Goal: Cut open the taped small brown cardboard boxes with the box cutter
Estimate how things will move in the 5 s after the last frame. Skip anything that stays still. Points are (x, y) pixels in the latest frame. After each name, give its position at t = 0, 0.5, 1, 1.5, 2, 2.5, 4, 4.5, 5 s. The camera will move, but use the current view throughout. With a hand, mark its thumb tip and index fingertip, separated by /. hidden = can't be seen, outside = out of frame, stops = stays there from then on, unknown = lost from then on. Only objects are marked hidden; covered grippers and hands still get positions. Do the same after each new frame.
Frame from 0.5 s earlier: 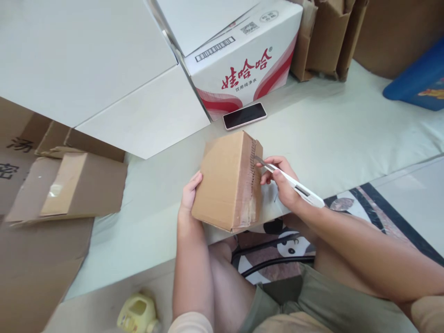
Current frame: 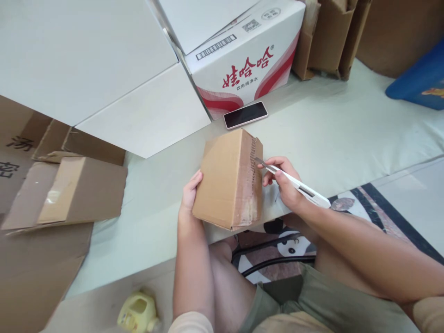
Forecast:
white box cutter: (297, 184) (297, 186) (296, 187) (296, 187) (295, 186) (294, 187) (290, 192) stops
right hand: (276, 171)/(265, 166) (276, 172)/(266, 167) (274, 174)/(265, 168) (273, 174)/(264, 168) (271, 175)/(264, 168) (270, 176)/(264, 169) (267, 181)/(261, 172) stops

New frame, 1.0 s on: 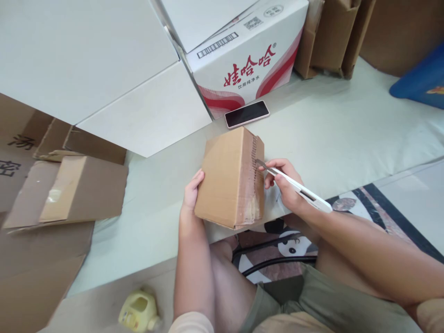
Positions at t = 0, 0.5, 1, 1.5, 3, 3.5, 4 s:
white box cutter: (298, 187) (298, 187) (297, 186) (296, 187) (291, 192) stops
right hand: (276, 174)/(267, 168) (274, 174)/(266, 168) (273, 175)/(265, 168) (272, 175)/(265, 168) (268, 181)/(263, 172) stops

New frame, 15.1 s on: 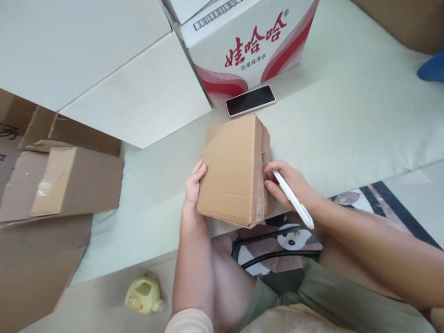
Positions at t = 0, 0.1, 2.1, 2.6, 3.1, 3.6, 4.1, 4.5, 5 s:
small brown cardboard box: (234, 171) (234, 171) (225, 156) (242, 150) (237, 149) (242, 137) stops
white box cutter: (292, 198) (293, 198) (294, 194) (302, 179) (301, 185) (294, 176) (292, 176) (298, 180) (299, 178)
left hand: (207, 164)/(211, 159) (207, 164)/(211, 159) (187, 163)/(219, 161) (212, 160)/(199, 145) (197, 163)/(213, 153) (232, 179)/(216, 149) (230, 176)/(215, 150) (209, 164)/(211, 153) (212, 164)/(212, 153)
right hand: (266, 182)/(264, 174) (267, 182)/(265, 175) (265, 182)/(266, 175) (276, 167)/(284, 158) (274, 174)/(283, 162) (271, 168)/(278, 155) (269, 168)/(277, 157) stops

